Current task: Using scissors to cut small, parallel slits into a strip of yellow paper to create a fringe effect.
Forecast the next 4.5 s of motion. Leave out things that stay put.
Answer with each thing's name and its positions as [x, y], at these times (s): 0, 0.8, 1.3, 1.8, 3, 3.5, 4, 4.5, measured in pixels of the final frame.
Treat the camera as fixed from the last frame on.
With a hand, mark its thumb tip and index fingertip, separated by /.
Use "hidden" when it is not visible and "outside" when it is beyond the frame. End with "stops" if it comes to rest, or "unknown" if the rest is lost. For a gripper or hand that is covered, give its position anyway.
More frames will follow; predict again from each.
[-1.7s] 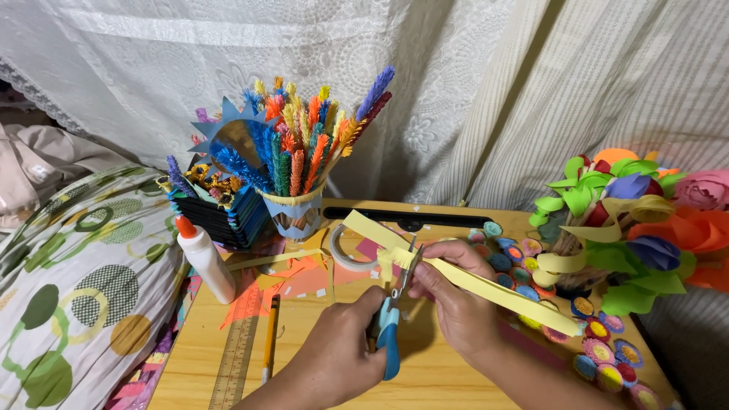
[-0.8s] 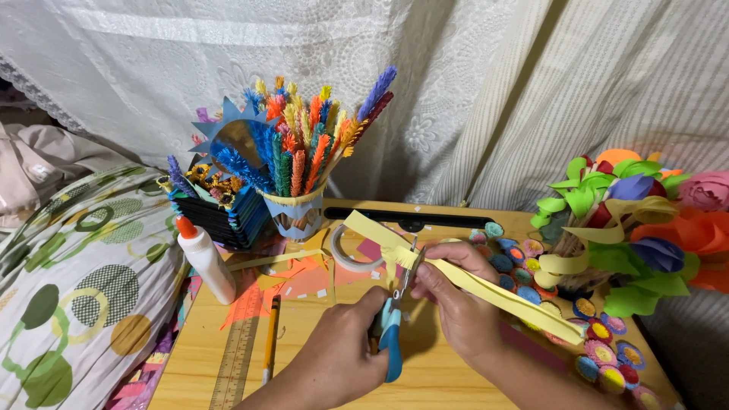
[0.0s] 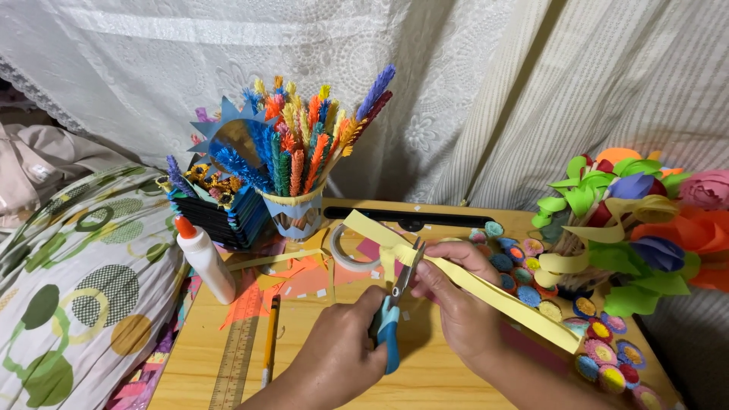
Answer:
left hand: [382, 341]/[389, 313] [384, 343]/[394, 317] [382, 342]/[385, 324] stops

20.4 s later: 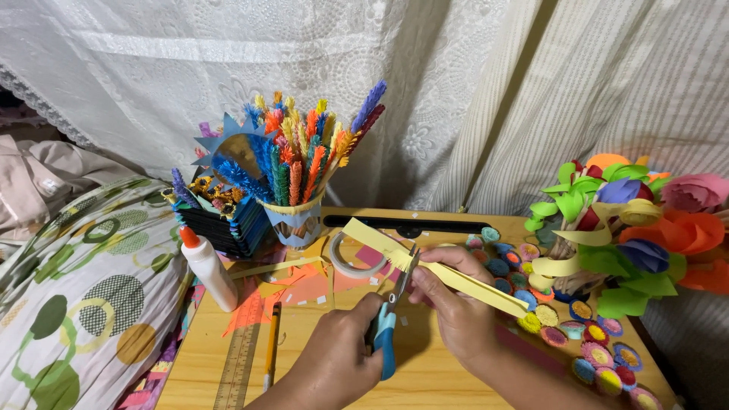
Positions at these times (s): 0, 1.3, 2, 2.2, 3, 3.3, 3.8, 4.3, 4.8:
left hand: [383, 344]/[388, 322] [386, 345]/[400, 312] [384, 352]/[385, 332] [386, 343]/[395, 315] [388, 349]/[394, 327] stops

